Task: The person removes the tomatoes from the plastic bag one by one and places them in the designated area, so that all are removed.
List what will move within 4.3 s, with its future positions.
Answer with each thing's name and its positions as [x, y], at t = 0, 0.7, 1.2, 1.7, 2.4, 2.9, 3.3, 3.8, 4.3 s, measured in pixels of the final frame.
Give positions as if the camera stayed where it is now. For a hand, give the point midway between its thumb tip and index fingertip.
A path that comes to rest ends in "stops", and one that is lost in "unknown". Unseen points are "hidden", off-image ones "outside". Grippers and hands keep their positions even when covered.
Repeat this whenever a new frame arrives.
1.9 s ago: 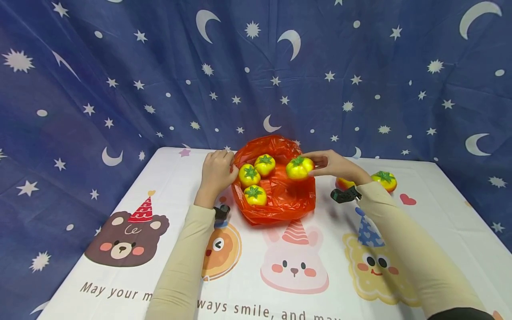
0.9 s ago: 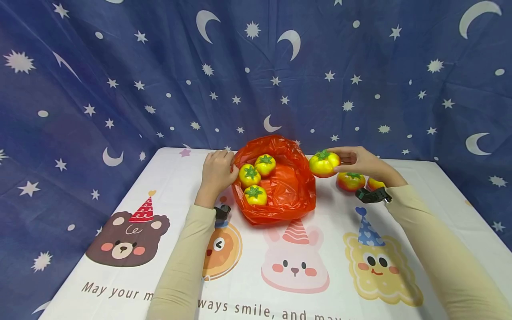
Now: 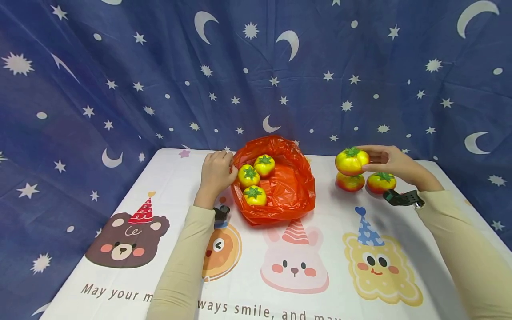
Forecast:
yellow-red tomato: [352, 162] [374, 167] [390, 172] [409, 179] [417, 185] [417, 189] stops
right hand: [358, 159] [382, 166] [400, 171] [416, 177] [425, 185] [424, 188] stops

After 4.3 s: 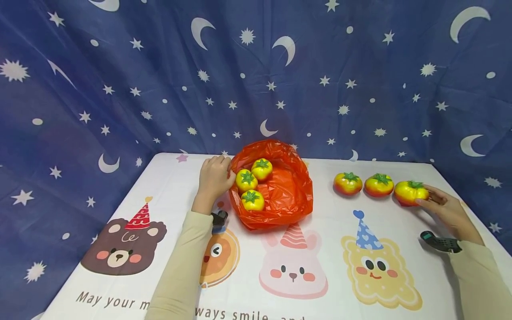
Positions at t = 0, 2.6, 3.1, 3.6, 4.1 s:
right hand: [419, 191] [420, 192] [418, 191] [421, 192] [431, 185]

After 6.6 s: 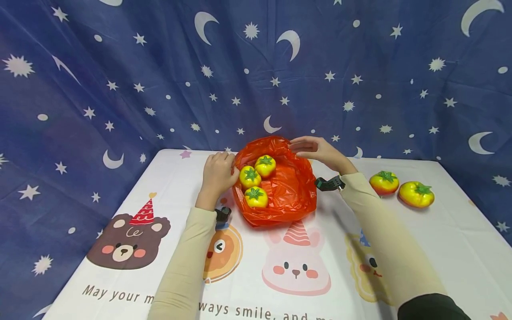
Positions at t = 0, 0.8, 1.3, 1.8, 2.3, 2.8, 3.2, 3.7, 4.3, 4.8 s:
right hand: [293, 150] [272, 155] [271, 157] [271, 160] [272, 160] [274, 163] stops

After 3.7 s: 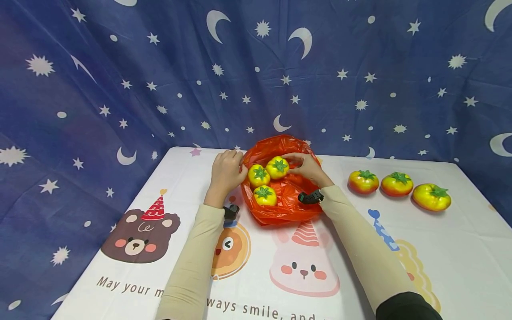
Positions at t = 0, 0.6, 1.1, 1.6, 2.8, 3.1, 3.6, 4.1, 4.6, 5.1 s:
yellow-red tomato: [278, 168] [278, 168] [277, 168] [277, 168] [280, 169] [280, 170] [280, 168] [280, 164] [283, 158] [288, 157]
right hand: [284, 164] [284, 164] [284, 165] [283, 166] [284, 167] [285, 166] [284, 165] [285, 161] [288, 155] [292, 154]

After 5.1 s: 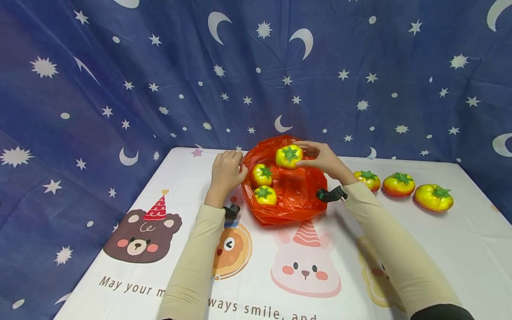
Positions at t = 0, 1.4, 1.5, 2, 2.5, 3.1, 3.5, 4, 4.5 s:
yellow-red tomato: [289, 157] [326, 161] [330, 161] [351, 162] [380, 161] [416, 165] [443, 173] [464, 188] [471, 204]
right hand: [293, 154] [331, 158] [335, 158] [358, 159] [388, 158] [427, 162] [454, 170] [476, 185] [481, 198]

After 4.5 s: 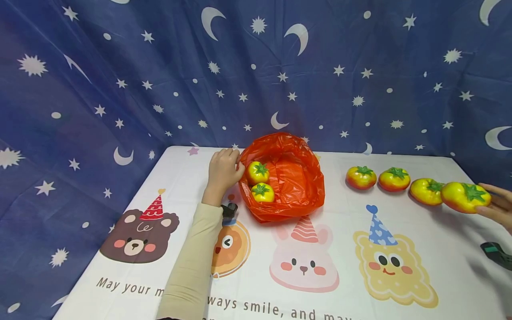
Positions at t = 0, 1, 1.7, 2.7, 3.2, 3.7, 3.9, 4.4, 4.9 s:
yellow-red tomato: [465, 197] hidden [457, 218] stops

